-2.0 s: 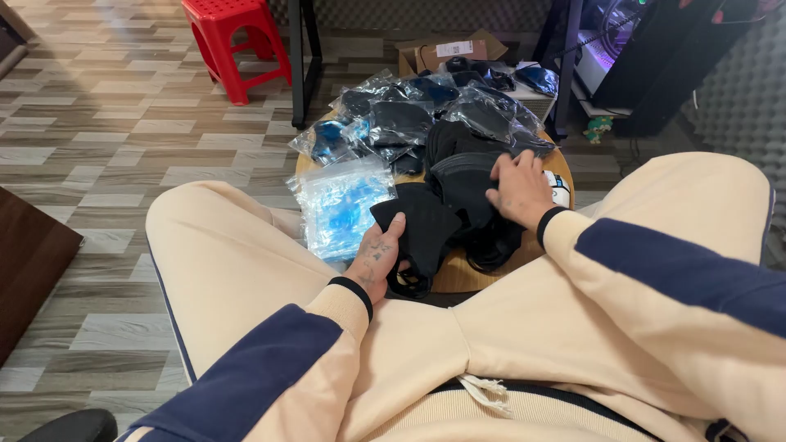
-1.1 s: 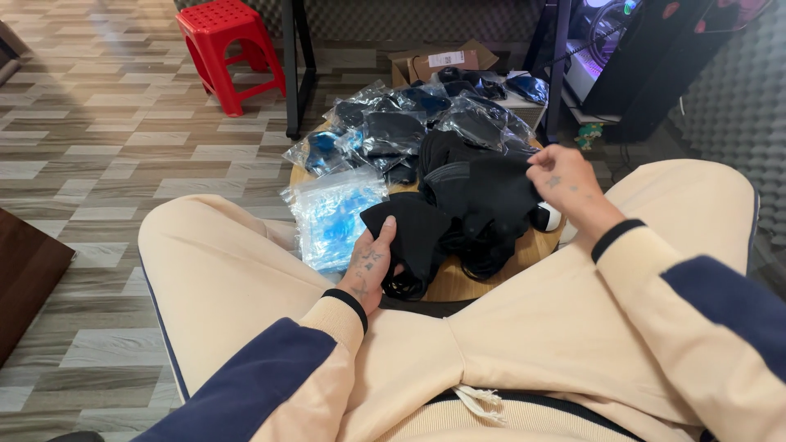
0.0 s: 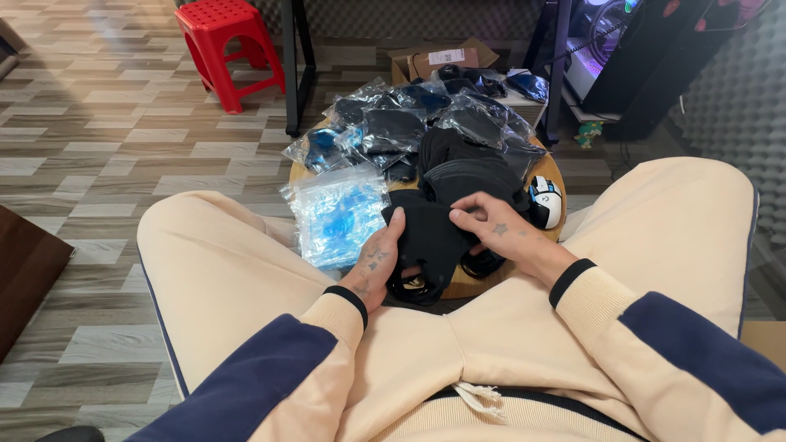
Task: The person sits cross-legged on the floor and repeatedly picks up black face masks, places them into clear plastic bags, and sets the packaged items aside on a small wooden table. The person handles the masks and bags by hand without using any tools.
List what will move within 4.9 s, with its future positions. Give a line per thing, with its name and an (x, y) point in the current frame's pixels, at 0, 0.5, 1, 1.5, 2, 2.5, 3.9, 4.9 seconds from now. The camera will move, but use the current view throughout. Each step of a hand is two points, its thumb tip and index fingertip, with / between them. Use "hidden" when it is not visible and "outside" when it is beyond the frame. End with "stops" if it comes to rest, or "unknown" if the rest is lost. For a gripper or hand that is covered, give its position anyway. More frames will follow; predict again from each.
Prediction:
black face mask: (472, 179) (472, 179) (472, 179) (472, 179) (464, 190) (486, 188) (428, 233) (425, 229)
left hand: (409, 203)/(409, 222) (387, 189)/(417, 186) (413, 210)/(415, 224) (406, 212)/(395, 226) (409, 211)/(394, 226) (407, 211)/(393, 225) (422, 209)/(421, 221) (384, 186)/(414, 185)
right hand: (451, 214)/(451, 210) (450, 210)/(442, 228) (448, 207)/(448, 216) (473, 208)/(480, 198) (485, 201)/(490, 192) (510, 173)/(508, 167) (446, 213)/(449, 204) (449, 202)/(444, 224)

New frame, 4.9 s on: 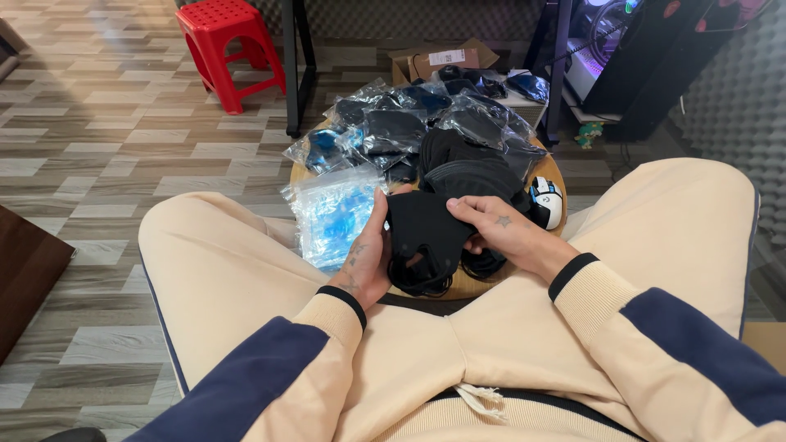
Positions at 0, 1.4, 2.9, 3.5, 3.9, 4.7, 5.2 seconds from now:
black face mask: (473, 179) (467, 190) (423, 234) (430, 234) (426, 230) (415, 230) (414, 231)
left hand: (384, 185)/(415, 185) (412, 212)/(396, 225) (420, 213)/(407, 220) (406, 211)/(410, 226) (382, 190)/(413, 188) (399, 216)/(389, 226) (402, 215)/(386, 225)
right hand: (449, 202)/(444, 224) (489, 205)/(492, 190) (452, 216)/(453, 212) (450, 211)/(455, 210) (449, 211)/(441, 229) (477, 204)/(485, 200) (495, 198)/(495, 198)

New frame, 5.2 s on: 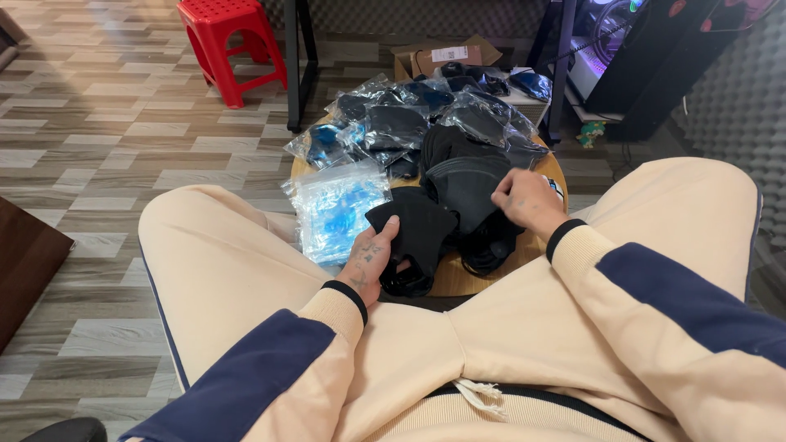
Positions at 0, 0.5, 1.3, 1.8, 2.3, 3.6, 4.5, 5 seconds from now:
stack of black face masks: (414, 236) (405, 230) (417, 244) (428, 236) (453, 224) (456, 217) (475, 166) (457, 178)
black face mask: (469, 188) (485, 190) (432, 224) (432, 229) hidden hidden hidden hidden
clear plastic zip bag: (339, 211) (339, 211) (339, 211) (339, 211) (339, 211) (346, 178) (422, 231) (427, 218)
left hand: (403, 212)/(387, 221) (387, 204)/(371, 215) (419, 201)/(407, 206) (415, 201)/(404, 210) (421, 211)/(416, 207) (339, 182)/(330, 175) (435, 207)/(425, 198) (435, 192)/(425, 193)
right hand: (496, 196)/(496, 196) (526, 177)/(527, 172) (464, 214)/(466, 199) (464, 210)/(463, 225) (462, 184)/(461, 192) (460, 213)/(464, 208) (476, 174)/(477, 162) (459, 195)/(467, 188)

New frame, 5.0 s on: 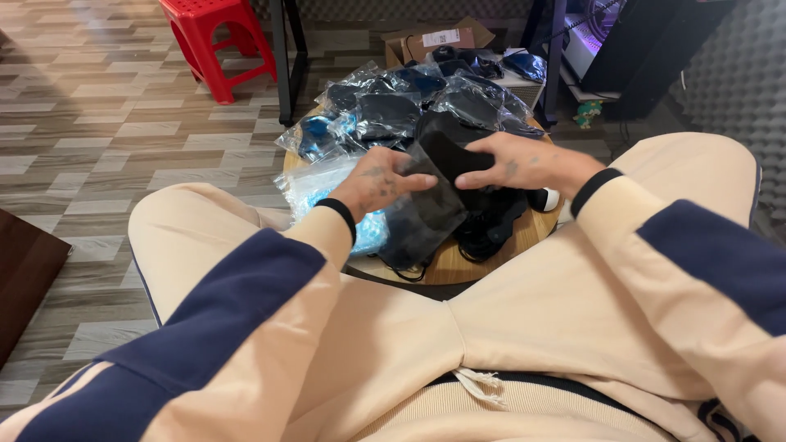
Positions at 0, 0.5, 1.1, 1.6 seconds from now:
stack of black face masks: (450, 166) (432, 208) (436, 189) (416, 183)
clear plastic zip bag: (420, 209) (425, 212) (427, 189) (416, 179)
left hand: (428, 181)/(418, 183) (445, 194)/(440, 159) (422, 174)/(401, 163) (412, 162)/(399, 161)
right hand: (452, 183)/(460, 176) (457, 207)/(447, 199) (449, 201)/(448, 196) (455, 169)/(453, 176)

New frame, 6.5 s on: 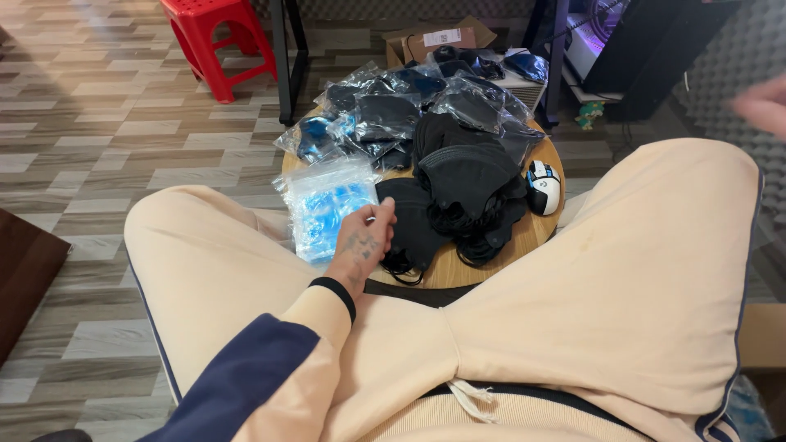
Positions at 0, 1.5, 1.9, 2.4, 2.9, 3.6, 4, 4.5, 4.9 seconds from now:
black face mask: (469, 178) (469, 177) (454, 200) (422, 221) (405, 229) (405, 231) (404, 232) (405, 231) (399, 225)
black face mask: hidden hidden hidden (463, 169) (463, 169) (463, 169) (462, 175) (478, 174) (465, 194)
left hand: (390, 198)/(394, 223) (400, 225)/(407, 230) (423, 198)/(415, 203) (428, 199)/(405, 208) (403, 210)/(383, 220) (404, 211)/(387, 219) (404, 208)/(386, 218) (403, 207)/(384, 217) (392, 205)/(377, 212)
right hand: (717, 97)/(702, 94) (508, 178)/(506, 167) (489, 192)/(485, 184) (460, 209)/(452, 208) (486, 205)/(479, 201) (480, 192)/(477, 182) (491, 180)/(497, 166) (522, 160)/(520, 156) (494, 174)/(490, 170)

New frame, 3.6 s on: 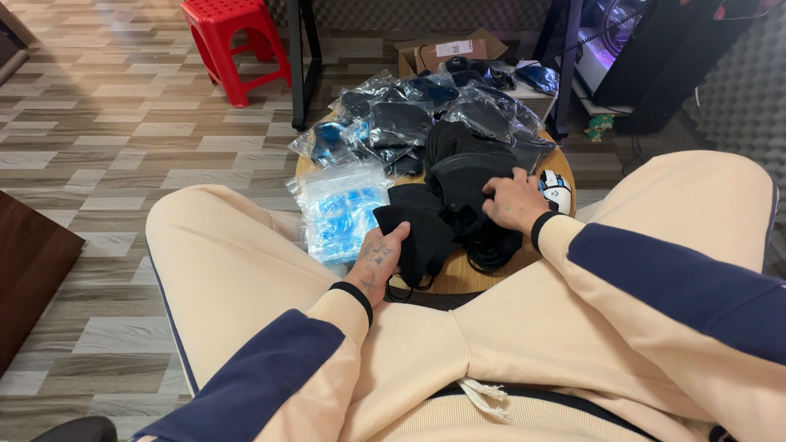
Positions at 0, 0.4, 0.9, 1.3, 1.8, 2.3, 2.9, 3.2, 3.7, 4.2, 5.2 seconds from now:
black face mask: (469, 180) (474, 183) (489, 183) (477, 202) (434, 230) (434, 229) (436, 230) (430, 235) (419, 236) (419, 235) (401, 230)
black face mask: hidden hidden hidden hidden (479, 177) (479, 177) (479, 177) (479, 177) (479, 177) (475, 182) (443, 218)
left hand: (417, 217)/(398, 224) (417, 214)/(398, 224) (416, 213)/(395, 223) (405, 211)/(389, 218) (403, 187)/(409, 208) (415, 194)/(410, 216) (398, 184)/(420, 187) (424, 209)/(417, 224) (410, 213)/(392, 228) (408, 215)/(393, 229) (408, 207)/(393, 222)
right hand: (490, 201)/(487, 191) (501, 188)/(507, 175) (533, 169)/(530, 166) (505, 183)/(501, 178) (466, 218)/(468, 217) (454, 209)/(447, 215) (457, 210)/(445, 219) (454, 216)/(449, 218) (494, 192)/(493, 185) (498, 200)/(500, 192) (476, 203)/(469, 194)

